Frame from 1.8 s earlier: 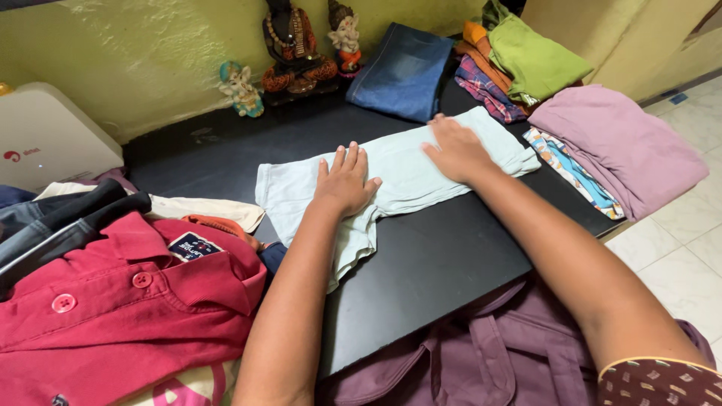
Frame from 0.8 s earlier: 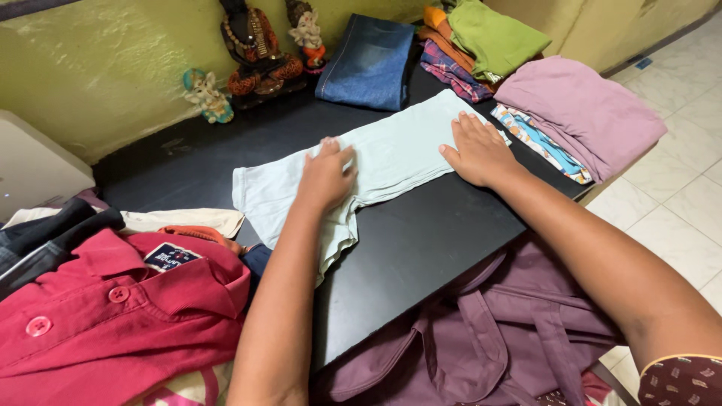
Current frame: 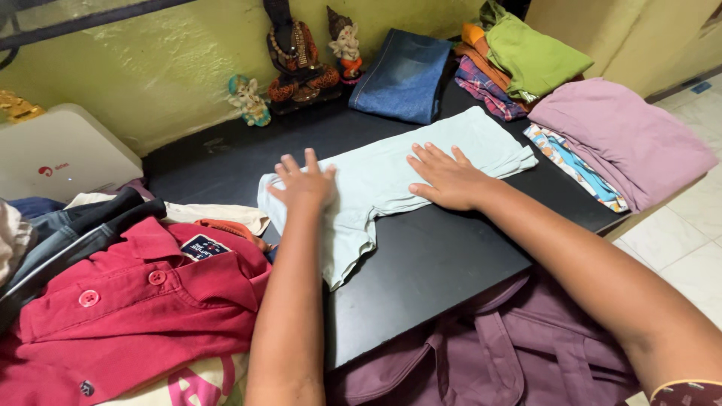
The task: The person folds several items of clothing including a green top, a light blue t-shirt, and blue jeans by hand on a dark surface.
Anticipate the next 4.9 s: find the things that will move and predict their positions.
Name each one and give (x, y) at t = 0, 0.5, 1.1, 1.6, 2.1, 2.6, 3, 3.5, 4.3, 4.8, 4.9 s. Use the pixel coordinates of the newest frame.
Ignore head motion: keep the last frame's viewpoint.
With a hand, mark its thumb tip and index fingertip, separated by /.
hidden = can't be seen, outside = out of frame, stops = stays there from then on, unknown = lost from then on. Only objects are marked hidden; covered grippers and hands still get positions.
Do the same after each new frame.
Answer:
light blue t-shirt: (386, 177) (380, 176) (383, 173) (387, 175) (390, 176) (384, 178) (390, 177) (388, 168) (396, 166) (416, 159) (420, 155)
left hand: (332, 167)/(309, 151) (303, 175)/(290, 172) (342, 164)/(334, 144) (358, 176)/(340, 152) (358, 175)/(340, 151) (359, 175)/(340, 149) (359, 174)/(341, 149) (358, 182)/(347, 151) (320, 153)/(310, 135) (254, 128)/(246, 135) (235, 126)/(227, 128)
right hand: (414, 188)/(411, 158) (418, 181)/(418, 151) (418, 170)/(427, 139) (449, 125)/(456, 112) (480, 104)/(472, 101) (400, 140)/(400, 132) (435, 159)/(449, 127) (394, 216)/(376, 196) (363, 251)/(351, 242) (355, 186)/(339, 180) (354, 168)/(343, 157)

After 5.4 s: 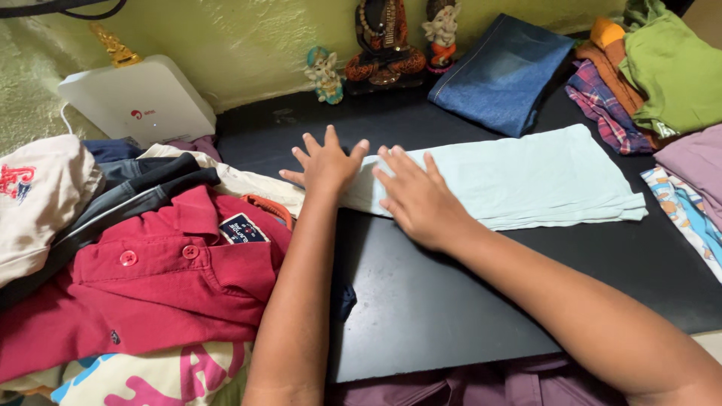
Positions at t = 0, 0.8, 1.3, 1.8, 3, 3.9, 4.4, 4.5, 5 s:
light blue t-shirt: (474, 183) (483, 182) (491, 174) (495, 174) (487, 174) (483, 175) (478, 179) (480, 178) (485, 176)
left hand: (362, 142)/(326, 127) (395, 165)/(385, 148) (377, 164)/(386, 154) (382, 160)/(384, 154) (382, 159)/(379, 150) (382, 158)/(377, 149) (322, 158)/(311, 156) (333, 161)/(313, 167) (347, 132)/(342, 141)
right hand: (384, 203)/(379, 168) (424, 179)/(423, 173) (431, 167)/(414, 163) (421, 182)/(433, 181) (417, 201)/(405, 185) (400, 191)/(400, 164) (382, 228)/(385, 182) (382, 228)/(386, 180) (381, 223)/(386, 173)

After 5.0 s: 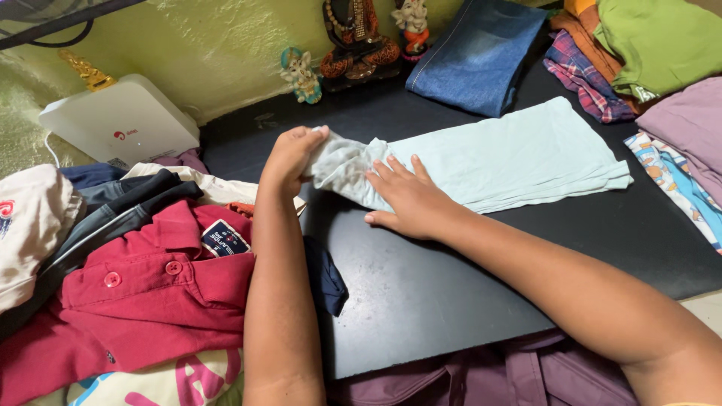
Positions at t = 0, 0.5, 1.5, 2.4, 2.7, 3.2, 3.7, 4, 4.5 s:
light blue t-shirt: (468, 161) (475, 155) (529, 145) (530, 147) (530, 147) (508, 165) (464, 194) (463, 187) (461, 186)
left hand: (327, 131)/(325, 140) (353, 117)/(364, 118) (481, 213)/(492, 159) (492, 225)/(507, 188) (494, 231)/(520, 179) (458, 167)/(462, 142) (374, 127)/(385, 130) (414, 139)/(409, 157) (411, 183)/(413, 160)
right hand: (367, 219)/(368, 169) (403, 137)/(408, 104) (586, 101)/(571, 51) (576, 122)/(548, 81) (598, 130)/(584, 87) (497, 130)/(488, 112) (418, 172)/(405, 167) (495, 136)/(500, 124) (487, 126)/(486, 111)

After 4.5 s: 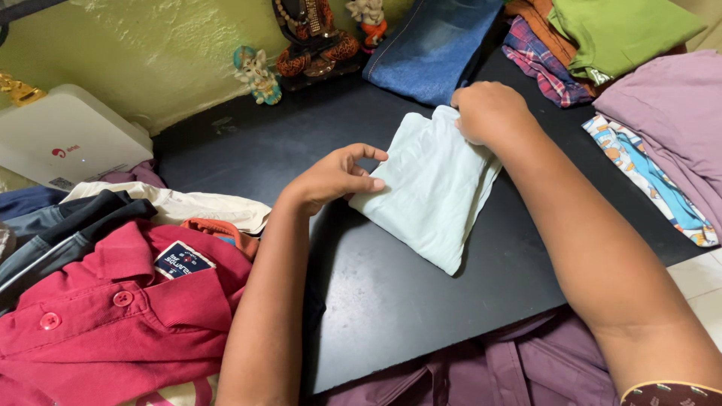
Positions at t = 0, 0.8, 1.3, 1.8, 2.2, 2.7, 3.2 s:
light blue t-shirt: (434, 186) (431, 195) (411, 194) (433, 186) (485, 147) outside (702, 124)
left hand: (383, 186)/(384, 162) (374, 189)/(361, 195) (359, 164)/(366, 177) (350, 149)/(358, 154) (347, 149)/(354, 152) stops
right hand: (457, 124)/(454, 108) (373, 176)/(376, 142) (365, 259)/(376, 206) (440, 186)/(438, 184) (550, 123)/(524, 114) outside outside

